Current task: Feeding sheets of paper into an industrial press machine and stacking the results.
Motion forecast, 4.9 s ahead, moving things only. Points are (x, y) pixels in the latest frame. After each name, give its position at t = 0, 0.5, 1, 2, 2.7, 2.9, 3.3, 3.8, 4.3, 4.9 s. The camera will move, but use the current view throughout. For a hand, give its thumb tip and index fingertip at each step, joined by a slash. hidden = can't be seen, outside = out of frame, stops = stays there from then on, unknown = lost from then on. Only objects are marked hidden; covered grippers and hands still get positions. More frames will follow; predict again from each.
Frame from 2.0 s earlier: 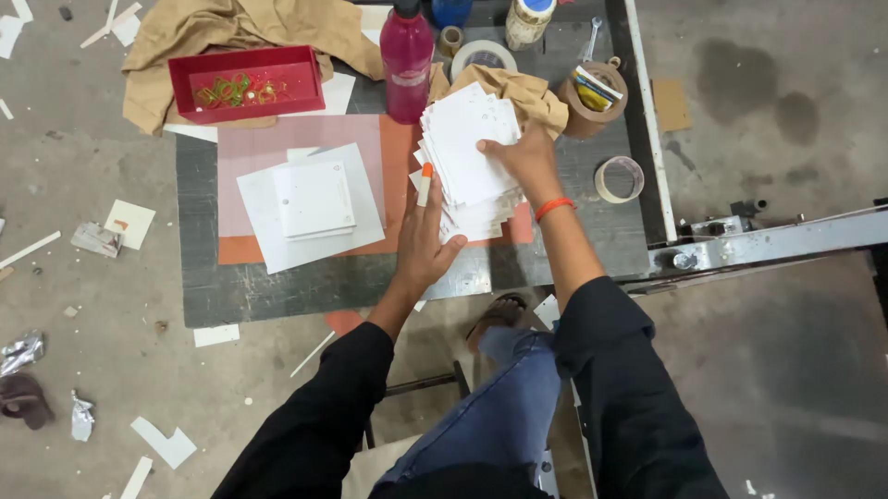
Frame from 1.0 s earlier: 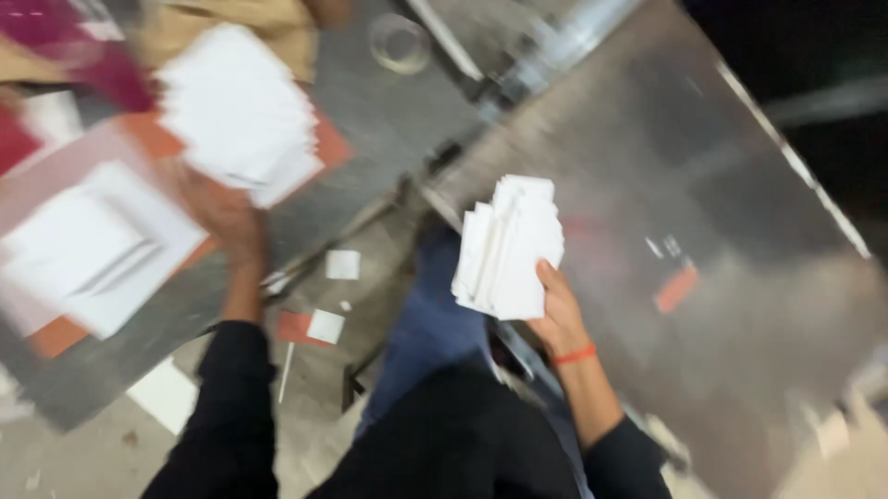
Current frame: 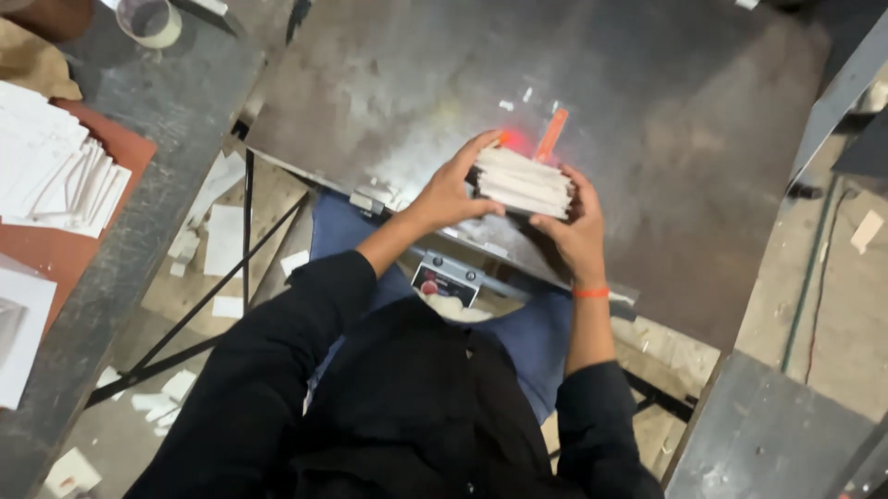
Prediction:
stack of white cards: (523, 183) (519, 181) (504, 170) (476, 173) (495, 179) (504, 184) (492, 193) (190, 304) outside outside
left hand: (502, 211)/(495, 132) (515, 216)/(492, 121) (511, 200)/(502, 144) (497, 207)/(482, 142) (504, 211)/(468, 136) (505, 212)/(488, 165) (485, 216)/(466, 168) (179, 330)/(210, 322) outside outside
right hand: (530, 215)/(560, 170) (520, 211)/(553, 151) (476, 193)/(539, 134) (452, 207)/(504, 134) (572, 194)/(533, 147) (515, 207)/(528, 173) (506, 216)/(515, 211) (412, 223)/(407, 214) (447, 191)/(437, 186) (449, 184)/(440, 181)

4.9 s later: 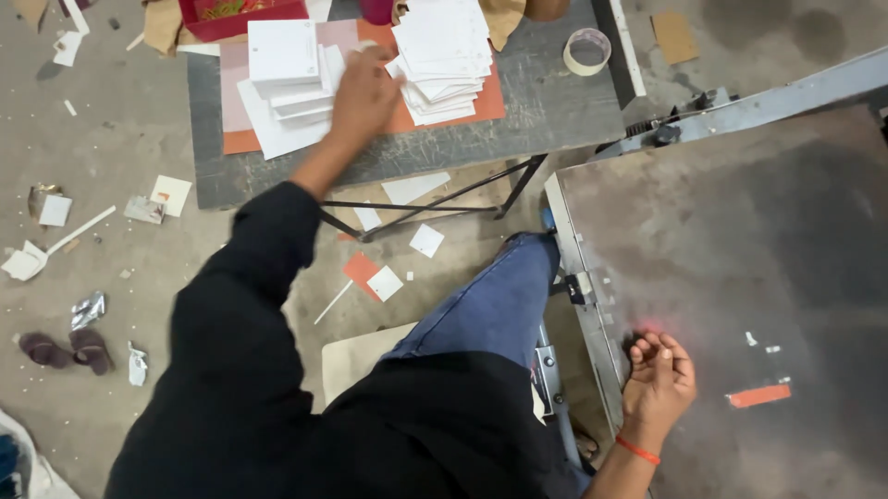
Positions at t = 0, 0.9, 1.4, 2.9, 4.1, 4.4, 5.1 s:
stack of white cards: (444, 42) (456, 81) (464, 71) (699, 418) (711, 432) (704, 429) (687, 429)
left hand: (401, 81)/(386, 55) (427, 104)/(370, 47) (435, 86)/(380, 37) (665, 418)/(706, 399) (661, 430)/(718, 403) (662, 451)/(728, 391) (658, 429)/(706, 373)
right hand: (667, 346)/(663, 336) (474, 37)/(489, 46) (439, 39)/(466, 28) (678, 448)/(710, 443) (628, 405)/(739, 422) outside (661, 440)/(726, 448)

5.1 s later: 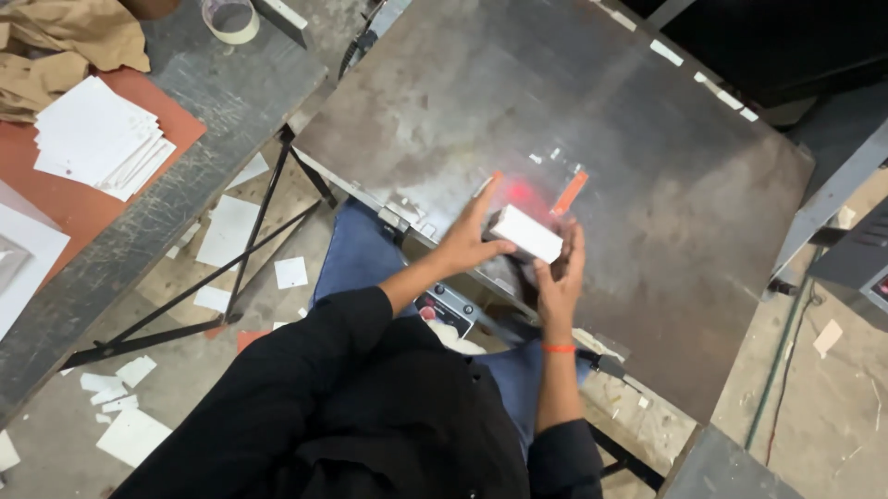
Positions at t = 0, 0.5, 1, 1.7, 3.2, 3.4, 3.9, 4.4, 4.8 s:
stack of white cards: (527, 234) (541, 237) (542, 231) (350, 264) outside stops
stack of white cards: (100, 136) (100, 136) (100, 136) (100, 136) (103, 146) (126, 168) (113, 164) (137, 180) (153, 179)
left hand: (517, 252)/(508, 187) (514, 250)/(510, 205) (521, 242)/(511, 195) (338, 283)/(332, 266) (46, 145)/(17, 161) (73, 151)/(34, 154) (74, 140)/(11, 134) (109, 165)/(54, 158) (119, 160)/(60, 152)
right hand: (521, 258)/(560, 222) (537, 257)/(556, 234) (537, 257)/(562, 234) (510, 231)/(507, 212) (502, 225)/(501, 220) (510, 229)/(507, 228) (506, 228)/(507, 229) (477, 224)/(474, 222) (252, 214)/(252, 225)

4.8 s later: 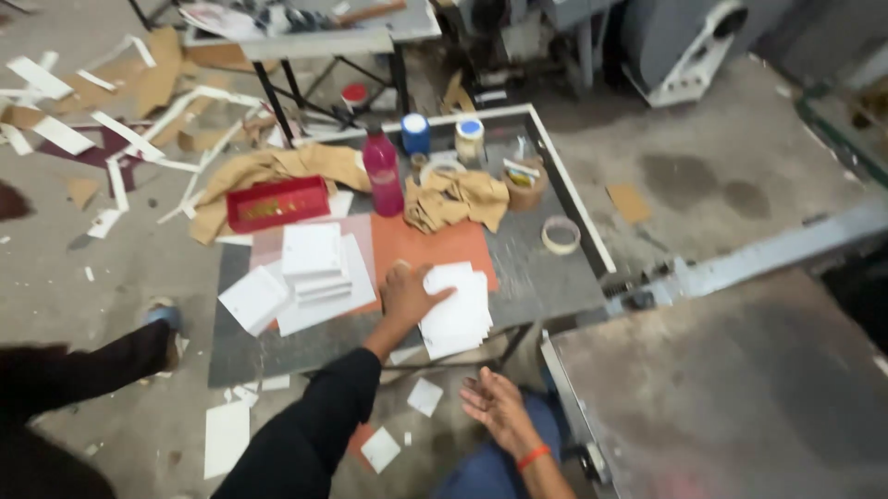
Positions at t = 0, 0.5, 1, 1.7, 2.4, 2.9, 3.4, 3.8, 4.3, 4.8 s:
stack of white cards: (454, 308) (447, 316) (448, 336) (508, 401) outside outside outside outside outside outside
left hand: (452, 291)/(429, 267) (445, 279)/(427, 277) (438, 299)/(429, 303) (468, 371)/(477, 356) outside outside outside outside outside outside
right hand: (488, 371)/(479, 376) (464, 337)/(456, 339) (467, 339)/(464, 331) (535, 402)/(531, 384) outside outside outside outside outside outside

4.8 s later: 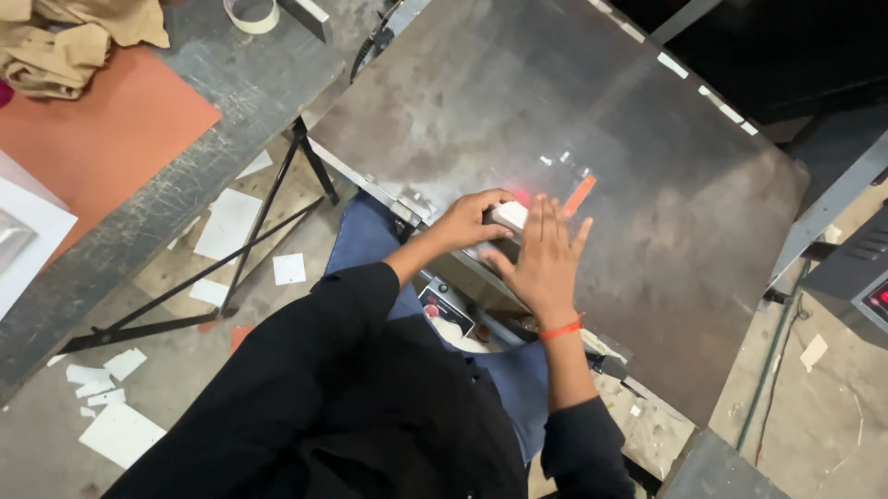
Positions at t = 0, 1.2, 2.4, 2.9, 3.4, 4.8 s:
stack of white cards: (516, 219) (530, 244) (540, 216) (545, 223) (390, 246) outside
left hand: (508, 237)/(516, 205) (518, 262)/(539, 212) (509, 231)/(505, 190) (514, 228)/(513, 203) (362, 258)/(364, 249) outside
right hand: (490, 247)/(547, 194) (528, 255)/(537, 224) unknown

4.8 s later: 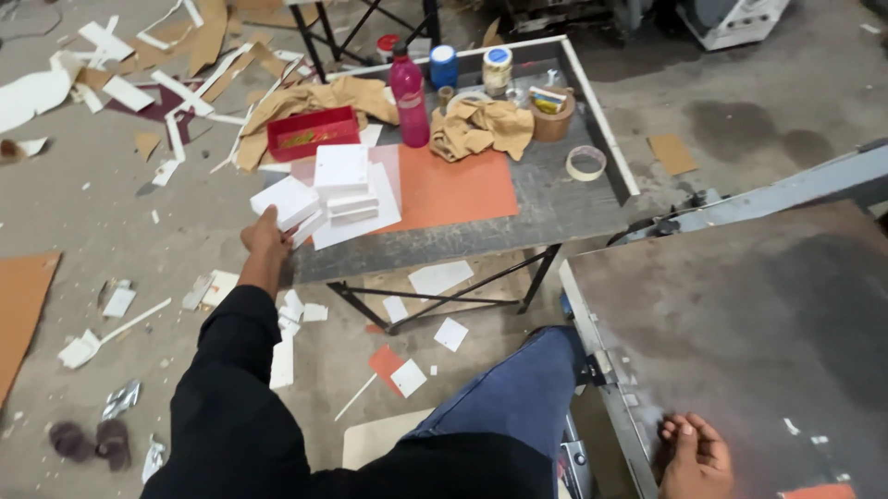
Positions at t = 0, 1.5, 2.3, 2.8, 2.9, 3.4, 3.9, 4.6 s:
left hand: (270, 205)/(274, 220) (744, 488)/outside outside outside outside outside outside outside
right hand: (689, 424)/(689, 417) outside outside outside outside outside outside outside

